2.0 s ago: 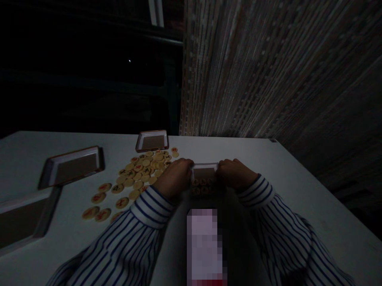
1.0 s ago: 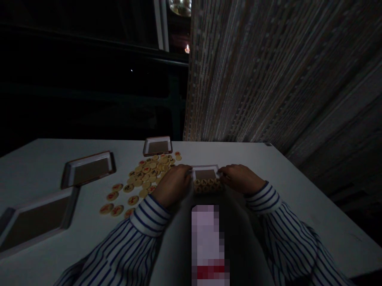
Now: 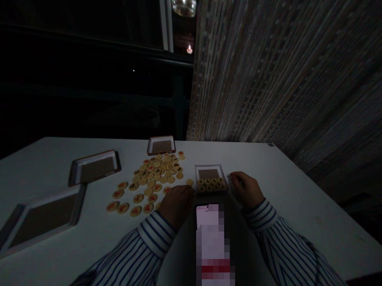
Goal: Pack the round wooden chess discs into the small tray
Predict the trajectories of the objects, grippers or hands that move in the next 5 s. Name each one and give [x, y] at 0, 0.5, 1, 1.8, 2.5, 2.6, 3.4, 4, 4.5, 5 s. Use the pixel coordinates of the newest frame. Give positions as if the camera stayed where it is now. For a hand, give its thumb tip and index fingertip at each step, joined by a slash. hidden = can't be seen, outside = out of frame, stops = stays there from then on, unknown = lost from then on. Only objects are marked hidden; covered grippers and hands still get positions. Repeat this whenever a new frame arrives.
left hand: [191, 196]/[194, 193] [191, 196]/[194, 193] [190, 196]/[193, 193] [189, 194]/[193, 191] [156, 174]/[160, 171] [152, 175]/[155, 172] [149, 179]/[153, 177] [148, 179]/[152, 176] [145, 177]/[151, 172] [148, 172]/[152, 167]
right hand: [234, 178]/[230, 176] [233, 179]/[229, 178] [233, 179]/[229, 178] [232, 179]/[228, 179] [229, 177]/[227, 176] [224, 176]/[222, 175] [158, 177]/[159, 172] [156, 178]/[158, 172] [156, 176]/[156, 169] [156, 178]/[155, 170]

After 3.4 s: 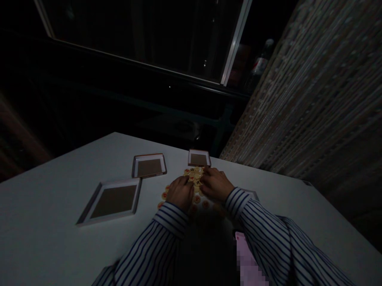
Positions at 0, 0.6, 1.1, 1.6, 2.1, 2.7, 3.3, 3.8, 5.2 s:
round wooden chess disc with dark character: hidden hidden [199, 181] [202, 182] [208, 188] [217, 193] [220, 198] [222, 199] [252, 199]
left hand: [193, 187]/[194, 185] [192, 187]/[193, 184] [191, 184]/[194, 180] [198, 180]/[199, 177] [206, 185]/[206, 182] [220, 197]/[217, 190] [222, 201]/[219, 193] [225, 198]/[220, 193] [255, 197]/[253, 194]
right hand: [202, 187]/[201, 182] [197, 187]/[198, 182] [199, 185]/[199, 179] [203, 187]/[202, 180] [207, 193]/[207, 185] [218, 202]/[218, 192] [235, 208]/[233, 198] [250, 205]/[249, 199] [255, 203]/[251, 196]

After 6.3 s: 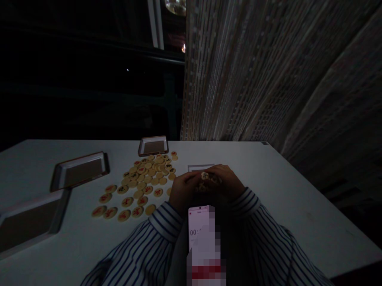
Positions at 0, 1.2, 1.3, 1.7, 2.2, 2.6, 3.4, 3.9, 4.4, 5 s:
round wooden chess disc with dark character: [205, 176] [213, 171] [213, 171] [212, 172] stops
left hand: [202, 175]/[203, 174] [192, 181]/[196, 178] stops
right hand: [205, 181]/[204, 174] [214, 175]/[211, 170] [214, 175]/[211, 171] [213, 176]/[211, 172] [213, 172]/[211, 171] [213, 173]/[211, 172] [214, 174]/[211, 173] [214, 174]/[211, 173] [216, 173]/[214, 172] [218, 183]/[212, 177]

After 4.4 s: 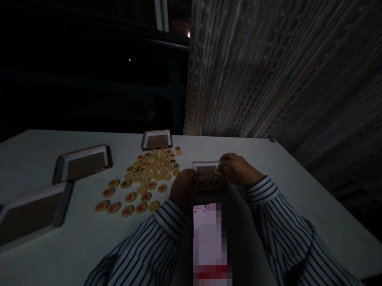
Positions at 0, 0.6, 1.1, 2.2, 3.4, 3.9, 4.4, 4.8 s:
left hand: [197, 177]/[200, 175] [197, 178]/[200, 176] [197, 178]/[201, 176] [195, 186]/[198, 180] [194, 188]/[199, 179] [194, 187]/[199, 179] [191, 185]/[198, 178] [175, 175]/[179, 167]
right hand: [222, 170]/[219, 169] [224, 180]/[217, 174] [223, 181]/[217, 175] [230, 186]/[227, 175] [227, 190]/[223, 180] [227, 189]/[223, 180] [226, 188]/[223, 179] [230, 187]/[228, 181]

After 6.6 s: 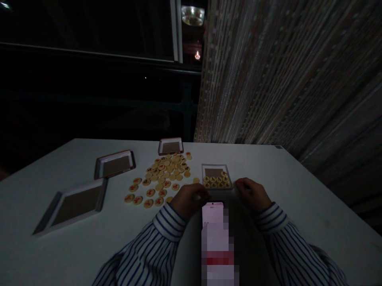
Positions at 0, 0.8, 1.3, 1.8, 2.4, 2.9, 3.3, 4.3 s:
round wooden chess disc with dark character: [147, 182] [147, 182] [147, 182] [147, 182] [147, 182] [146, 183] [147, 183] [141, 173]
left hand: [208, 196]/[208, 197] [173, 176]/[175, 177] [136, 171]/[139, 171] [141, 181]/[142, 176] [145, 185]/[147, 181] [148, 187]/[147, 182] [148, 188]/[147, 183] [140, 176]/[140, 169]
right hand: [238, 185]/[235, 185] [237, 185]/[234, 184] [216, 182]/[215, 181] [183, 182]/[182, 182] [167, 187]/[167, 187] [162, 188]/[162, 188] [160, 191]/[160, 190] [164, 178]/[163, 177]

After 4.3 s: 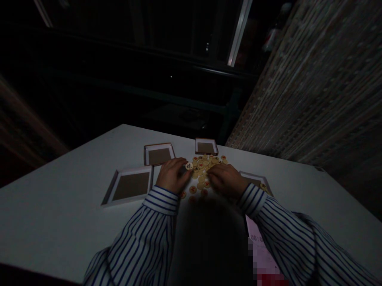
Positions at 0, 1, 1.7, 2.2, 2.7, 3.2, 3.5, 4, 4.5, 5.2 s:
round wooden chess disc with dark character: [189, 166] [197, 171] [207, 176] [211, 176] [226, 174] [256, 165] [264, 166] [264, 172] stops
left hand: [190, 170]/[189, 163] [198, 175]/[198, 167] [208, 182]/[207, 173] [213, 182]/[210, 173] [229, 179]/[226, 170] [259, 171]/[254, 162] [267, 171]/[263, 164] [266, 176]/[262, 170] [263, 176]/[259, 170] [265, 172]/[262, 172]
right hand: [211, 176]/[207, 174] [230, 173]/[224, 171] [248, 174]/[241, 170] [264, 172]/[255, 167] [272, 173]/[261, 166] [277, 170]/[266, 167] [280, 167]/[271, 167] [279, 168]/[273, 170] [268, 171]/[263, 171] [268, 172]/[262, 172]

